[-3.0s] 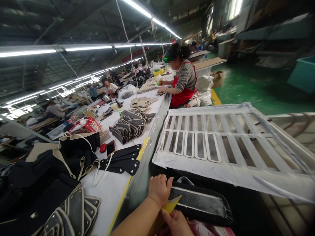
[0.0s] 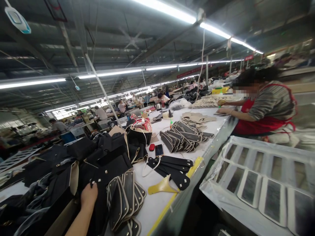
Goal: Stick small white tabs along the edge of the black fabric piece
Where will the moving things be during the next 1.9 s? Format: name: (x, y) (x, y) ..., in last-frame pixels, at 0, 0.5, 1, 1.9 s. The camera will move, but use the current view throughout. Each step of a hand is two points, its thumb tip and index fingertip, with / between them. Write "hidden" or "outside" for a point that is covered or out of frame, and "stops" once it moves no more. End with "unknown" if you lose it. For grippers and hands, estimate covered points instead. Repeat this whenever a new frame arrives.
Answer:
black fabric piece with white tabs: (96, 174) (135, 176) (191, 179) (231, 214)
second black fabric piece with white tabs: hidden hidden (221, 203) (153, 171)

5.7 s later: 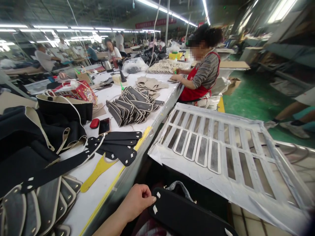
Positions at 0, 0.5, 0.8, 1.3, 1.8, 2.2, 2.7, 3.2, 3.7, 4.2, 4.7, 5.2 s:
black fabric piece with white tabs: (190, 218) (194, 215) (188, 216) (190, 220) (193, 221) (189, 217) (202, 232) (191, 215) (186, 213) (189, 215) (184, 211) (186, 215)
black handbag with wrapped handle: (186, 207) (191, 203) (191, 205) (200, 215) (201, 214) (198, 211) (207, 222) (189, 207) (183, 205) (184, 205) (182, 201) (184, 206)

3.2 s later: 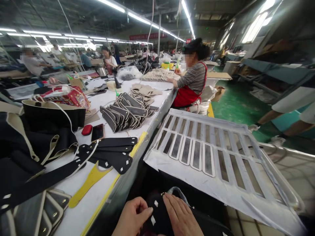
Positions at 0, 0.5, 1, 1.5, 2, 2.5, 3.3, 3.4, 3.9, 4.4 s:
black fabric piece with white tabs: (190, 222) (185, 220) (187, 222) (182, 217) (185, 222) (186, 220) (190, 231) (192, 232) (183, 228) (191, 229)
black handbag with wrapped handle: (187, 213) (181, 212) (182, 211) (180, 208) (182, 213) (185, 211) (192, 222) (192, 219) (185, 217) (192, 218)
left hand: (154, 207)/(146, 214) (152, 201)/(147, 209) (152, 204)/(147, 209) (151, 207)/(149, 202) (155, 206)/(151, 197) (154, 211)/(155, 199) (155, 216)/(157, 194) (158, 229)/(163, 192) (159, 234)/(169, 200) outside/(210, 222)
right hand: (161, 231)/(161, 197) (161, 232)/(161, 197) (162, 232)/(162, 198) (163, 210)/(164, 200) (163, 214)/(164, 202) (173, 214)/(165, 199) outside/(182, 227) outside/(205, 223) outside/(194, 214) outside

